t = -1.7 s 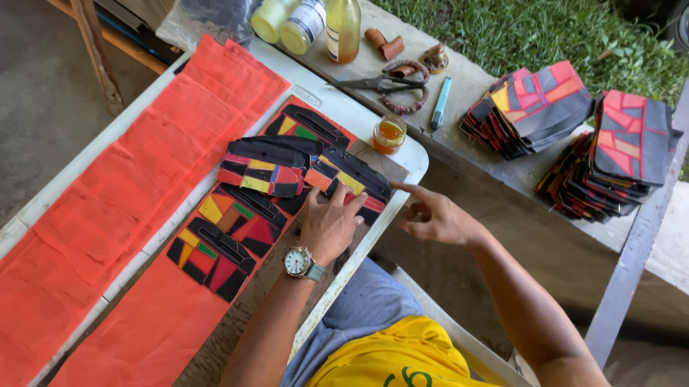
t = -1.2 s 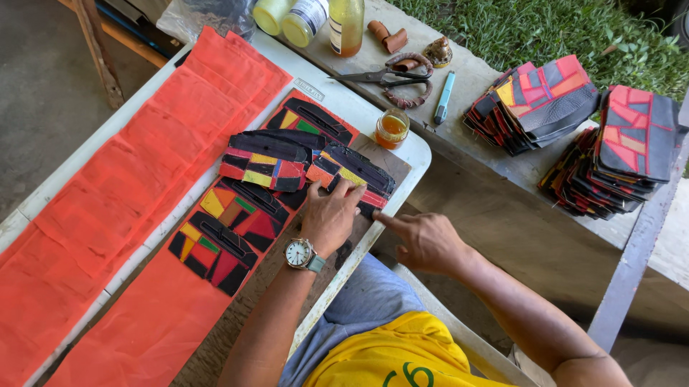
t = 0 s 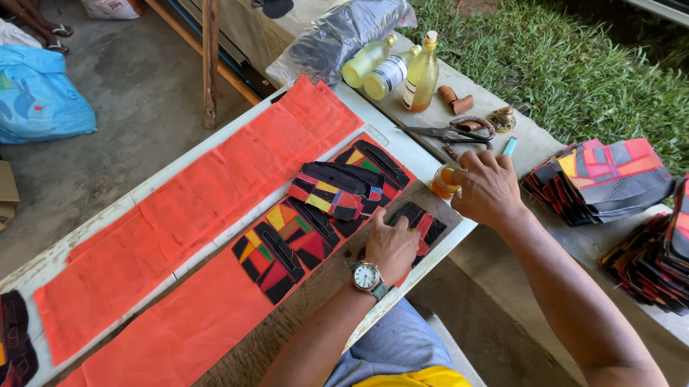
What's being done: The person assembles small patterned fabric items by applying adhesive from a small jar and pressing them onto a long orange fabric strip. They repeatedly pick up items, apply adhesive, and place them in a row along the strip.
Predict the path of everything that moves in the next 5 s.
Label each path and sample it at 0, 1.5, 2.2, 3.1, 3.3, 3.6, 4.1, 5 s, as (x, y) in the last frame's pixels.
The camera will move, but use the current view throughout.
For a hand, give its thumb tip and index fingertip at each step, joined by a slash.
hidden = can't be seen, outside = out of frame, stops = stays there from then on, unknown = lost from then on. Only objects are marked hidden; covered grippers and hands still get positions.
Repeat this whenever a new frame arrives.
patchwork fabric panel with orange corner: (415, 229) (419, 239) (417, 236) (416, 235) (420, 233) (415, 237) (407, 219) (400, 223)
left hand: (413, 239)/(412, 239) (413, 251)/(420, 220) (401, 254)/(413, 221) (406, 239)/(398, 209) (405, 236)/(404, 212) (409, 240)/(402, 188) (396, 215)/(393, 206) (395, 228)/(380, 218)
right hand: (457, 199)/(454, 180) (485, 198)/(470, 172) (473, 280)/(464, 213) (435, 303)/(408, 272) (434, 287)/(423, 270) (469, 191)/(468, 170) (464, 192)/(461, 176) (441, 300)/(432, 243)

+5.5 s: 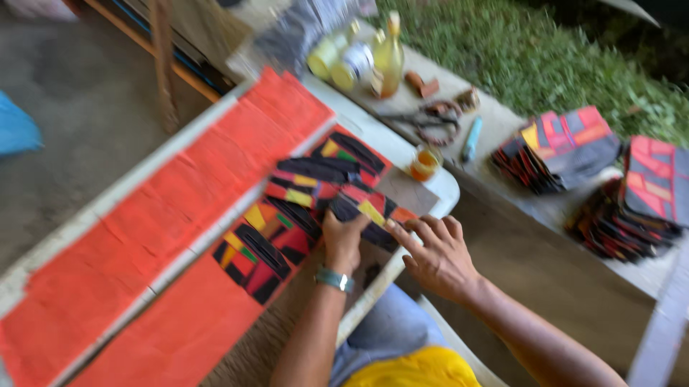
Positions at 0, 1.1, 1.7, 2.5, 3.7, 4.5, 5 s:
patchwork fabric panel with orange corner: (371, 218) (170, 330) (181, 329) (183, 330) (172, 345) stops
left hand: (368, 211)/(354, 194) (161, 342)/(128, 333) (180, 326)/(156, 322) (193, 330)/(164, 321) (160, 355)/(188, 340) (118, 286)/(147, 280) (162, 247)/(187, 240)
right hand: (410, 254)/(391, 223) (284, 235)/(289, 190) (280, 236)/(284, 193) (235, 310)/(219, 246) (254, 227)/(248, 213) (262, 235)/(256, 220) (253, 231)/(249, 216)

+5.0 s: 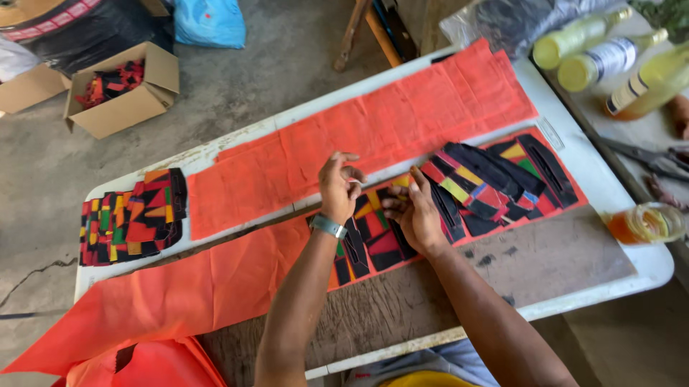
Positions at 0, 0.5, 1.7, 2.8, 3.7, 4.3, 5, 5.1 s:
patchwork fabric panel with blue stripe: (468, 182) (468, 182) (468, 182) (468, 182) (534, 248) (535, 247) (552, 251) (544, 250)
left hand: (338, 155)/(356, 160) (368, 206)/(378, 212) (310, 222)/(326, 229) (442, 181)/(425, 160) (563, 229)/(574, 212) (565, 225)/(579, 209) (581, 228)/(596, 216) (574, 231)/(595, 216)
right hand: (415, 184)/(413, 168) (429, 182)/(419, 165) (420, 187)/(416, 169) (630, 261)/(644, 238) outside/(660, 203) (657, 298)/(638, 267) (612, 261)/(676, 252) (627, 274)/outside

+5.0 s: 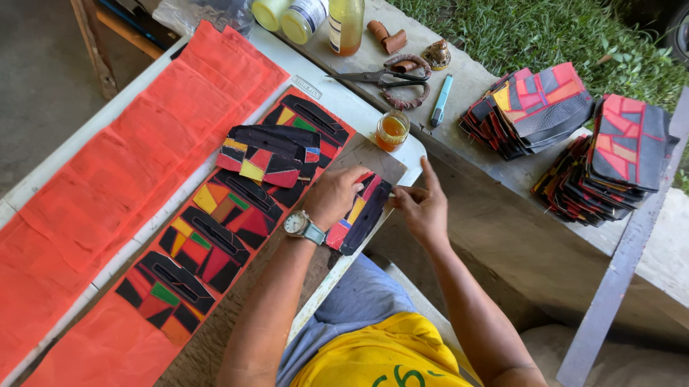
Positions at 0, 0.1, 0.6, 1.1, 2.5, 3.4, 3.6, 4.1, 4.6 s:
patchwork fabric panel with blue stripe: (356, 213) (352, 215) (358, 199) (350, 201) (353, 201) (361, 196) stops
left hand: (363, 183)/(366, 168) (361, 188)/(366, 168) (375, 210)/(361, 187) (385, 221)/(380, 189) (371, 216)/(365, 198) (363, 215)/(354, 188) (364, 217)/(338, 184) (361, 211)/(354, 179) (345, 215)/(356, 182)
right hand: (398, 191)/(426, 160) (411, 194)/(438, 163) (380, 197)/(395, 146) (412, 200)/(436, 160) (408, 211)/(392, 191) (418, 196)/(399, 185) (434, 155)/(414, 133) (433, 149)/(409, 129) (413, 235)/(392, 182)

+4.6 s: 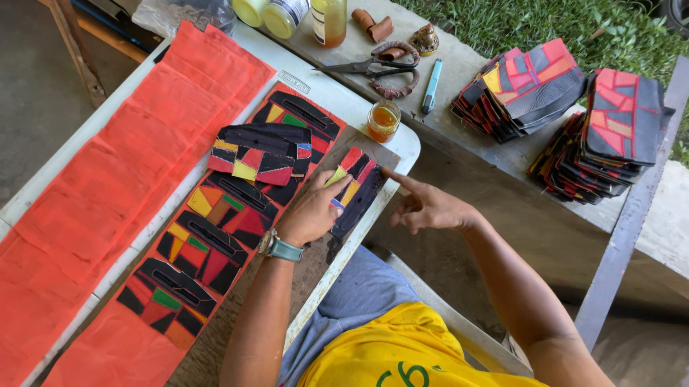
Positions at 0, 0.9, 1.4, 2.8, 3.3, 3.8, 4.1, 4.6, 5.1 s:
patchwork fabric panel with blue stripe: (352, 191) (353, 188) (354, 190) (333, 200) (328, 173) (335, 174) (335, 171) (343, 182) (352, 191)
left hand: (339, 210)/(349, 175) (344, 209)/(349, 173) (345, 205)/(349, 174) (334, 226)/(317, 187) (343, 204)/(345, 182) (349, 203)/(351, 182) (348, 206)/(351, 183) (367, 207)/(351, 191) (358, 197)/(352, 172)
right hand: (409, 225)/(385, 173) (398, 133)/(393, 113) (409, 197)/(392, 150) (396, 148)/(395, 124) (403, 153)/(398, 120) (400, 213)/(383, 186) (395, 233)/(375, 196) (411, 160)/(397, 135) (412, 130)/(383, 109)

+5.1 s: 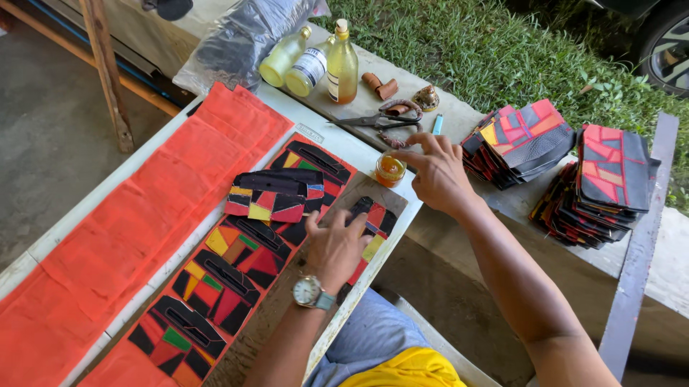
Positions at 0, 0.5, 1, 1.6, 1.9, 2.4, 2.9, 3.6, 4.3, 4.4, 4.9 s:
patchwork fabric panel with blue stripe: (364, 234) (364, 229) (364, 228) (367, 233) (369, 240) (346, 217) (346, 217) (344, 220) (261, 232) (224, 272) outside
left hand: (369, 240)/(364, 217) (356, 246)/(358, 215) (356, 245)/(360, 215) (360, 242)/(342, 212) (357, 244)/(344, 216) (348, 227)/(333, 214) (348, 224)/(331, 214) (344, 228)/(329, 213) (247, 294)/(237, 267) (219, 311)/(194, 284) outside
right hand: (420, 177)/(392, 159) (417, 262)/(395, 203) (407, 279)/(384, 227) (388, 293)/(369, 271) (406, 191)/(404, 169) (407, 205)/(392, 186) (397, 274)/(385, 221) (390, 282)/(367, 259) (280, 259)/(308, 196) (247, 294)/(266, 226) (212, 328)/(213, 266)

